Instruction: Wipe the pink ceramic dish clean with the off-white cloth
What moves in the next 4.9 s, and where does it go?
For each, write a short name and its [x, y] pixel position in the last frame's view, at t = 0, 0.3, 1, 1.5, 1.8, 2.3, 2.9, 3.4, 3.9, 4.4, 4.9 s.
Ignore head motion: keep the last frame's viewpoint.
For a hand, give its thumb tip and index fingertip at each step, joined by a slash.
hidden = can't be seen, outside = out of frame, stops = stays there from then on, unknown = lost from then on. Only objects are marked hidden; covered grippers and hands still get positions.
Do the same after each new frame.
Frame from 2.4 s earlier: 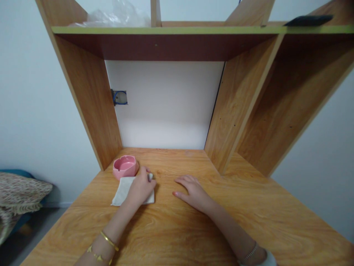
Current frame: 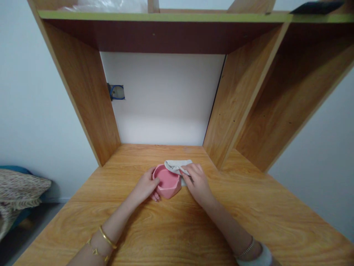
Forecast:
pink ceramic dish: [167, 182] [165, 182] [173, 182] [177, 171] [174, 174] [173, 177] [172, 179] stops
off-white cloth: [179, 168] [180, 175] [186, 185] [187, 181] [185, 183] [185, 185] [185, 190] [184, 187] stops
left hand: [162, 181]/[160, 170] [164, 183]/[164, 167] [170, 184]/[171, 166] [183, 189]/[171, 170] [180, 188]/[170, 170] [176, 191]/[166, 166] [175, 192]/[165, 164] [174, 189]/[164, 164] [174, 191]/[165, 165] [175, 190]/[162, 163] [172, 190]/[164, 165]
right hand: [183, 173]/[178, 172] [175, 179]/[174, 180] [186, 179]/[185, 162] [189, 173]/[189, 161] [182, 176]/[187, 162] [181, 176]/[189, 158] [177, 181]/[183, 161] [178, 178]/[185, 158] [175, 189]/[181, 162] [177, 179]/[186, 158] [177, 181]/[184, 161]

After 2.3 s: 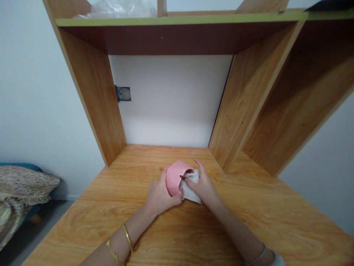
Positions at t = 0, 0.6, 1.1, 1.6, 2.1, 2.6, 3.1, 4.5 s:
left hand: [182, 193]/[171, 167] [181, 194]/[170, 165] [179, 191]/[169, 165] [179, 193]/[170, 166] [181, 192]/[168, 164] [178, 192]/[169, 167] [182, 193]/[171, 167] [184, 191]/[172, 176]
right hand: [186, 177]/[194, 159] [182, 183]/[188, 162] [183, 180]/[190, 160] [180, 191]/[186, 164] [182, 180]/[191, 160] [182, 183]/[189, 162] [187, 182]/[188, 163] [184, 178]/[190, 164]

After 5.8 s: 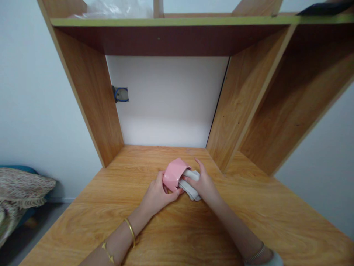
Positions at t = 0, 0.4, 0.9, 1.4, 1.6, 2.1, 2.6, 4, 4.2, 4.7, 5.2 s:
pink ceramic dish: [176, 175] [177, 179] [177, 180] [179, 181] [179, 182] [176, 185] [177, 185] [177, 179] [178, 178] [180, 173] [178, 174]
left hand: [181, 191]/[171, 178] [182, 194]/[173, 178] [180, 192]/[172, 173] [183, 195]/[173, 174] [184, 195]/[174, 174] [176, 194]/[171, 175] [178, 193]/[172, 176] [177, 185]/[168, 168] [183, 191]/[170, 168] [183, 194]/[172, 172] [181, 191]/[170, 176]
right hand: [186, 176]/[195, 159] [187, 177]/[194, 158] [183, 182]/[193, 161] [183, 180]/[194, 162] [186, 177]/[195, 161] [184, 180]/[191, 160] [186, 182]/[188, 162] [188, 180]/[189, 164] [189, 180]/[191, 163] stops

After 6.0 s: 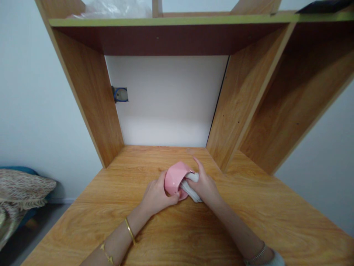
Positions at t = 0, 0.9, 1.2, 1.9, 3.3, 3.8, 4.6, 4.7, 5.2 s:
pink ceramic dish: [178, 180] [174, 184] [174, 186] [175, 178] [176, 182] [173, 187] [175, 186] stops
off-white cloth: [190, 187] [188, 189] [188, 189] [189, 187] [190, 190] [188, 194] stops
left hand: [180, 194]/[171, 173] [175, 191]/[170, 170] [175, 191]/[171, 171] [174, 183]/[161, 161] [178, 191]/[169, 169] [176, 193]/[174, 171] [179, 192]/[175, 168] [179, 192]/[175, 168] [179, 190]/[169, 162]
right hand: [188, 178]/[193, 159] [185, 181]/[189, 159] [185, 182]/[189, 159] [189, 178]/[193, 160] [185, 180]/[193, 160] [182, 184]/[187, 163] [184, 185]/[185, 164] stops

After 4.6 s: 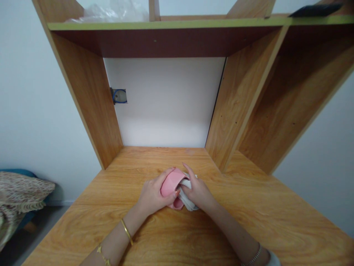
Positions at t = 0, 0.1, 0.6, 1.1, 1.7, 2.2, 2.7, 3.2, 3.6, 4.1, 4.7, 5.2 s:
pink ceramic dish: [174, 186] [174, 186] [174, 185] [175, 180] [179, 174] [175, 176] [174, 183] [174, 184] [174, 182] [182, 172] [176, 173] [179, 178]
off-white cloth: [188, 194] [188, 194] [187, 194] [187, 190] [188, 188] [187, 189] [188, 191] [187, 193] [188, 191] [191, 186] [188, 190] [191, 192]
left hand: [177, 193]/[174, 169] [178, 193]/[174, 169] [178, 190]/[167, 163] [179, 193]/[162, 162] [180, 191]/[169, 171] [177, 190]/[167, 172] [175, 192]/[169, 173] [175, 194]/[169, 172] [175, 190]/[168, 168] [184, 199]/[169, 168] [180, 190]/[170, 175] [181, 194]/[171, 173]
right hand: [183, 186]/[184, 165] [183, 186]/[183, 165] [184, 186]/[183, 166] [187, 182]/[187, 163] [187, 178]/[189, 161] [184, 179]/[189, 163] [184, 180]/[188, 163] [185, 183]/[185, 164] [188, 182]/[185, 164] [188, 172]/[189, 164] [182, 177]/[184, 167] [184, 177]/[192, 162]

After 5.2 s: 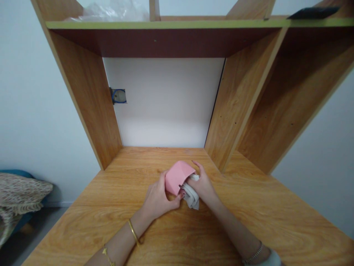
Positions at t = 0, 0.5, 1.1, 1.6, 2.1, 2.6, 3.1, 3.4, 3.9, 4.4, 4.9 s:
pink ceramic dish: [179, 178] [174, 181] [173, 188] [175, 179] [178, 173] [177, 175] [177, 179] [175, 181] [174, 181] [177, 172] [177, 172]
left hand: [181, 194]/[171, 173] [175, 190]/[166, 172] [174, 194]/[168, 175] [172, 185]/[164, 164] [182, 194]/[167, 170] [181, 194]/[168, 176] [182, 195]/[168, 168] [177, 193]/[167, 167] [173, 186]/[164, 167] [181, 193]/[170, 175] [179, 191]/[169, 181]
right hand: [184, 177]/[192, 162] [183, 180]/[189, 162] [182, 185]/[184, 164] [187, 180]/[189, 161] [182, 175]/[184, 167] [179, 179]/[184, 167] [183, 179]/[191, 162] [184, 182]/[190, 162] [186, 183]/[187, 163] [184, 175]/[188, 160] [180, 178]/[186, 162]

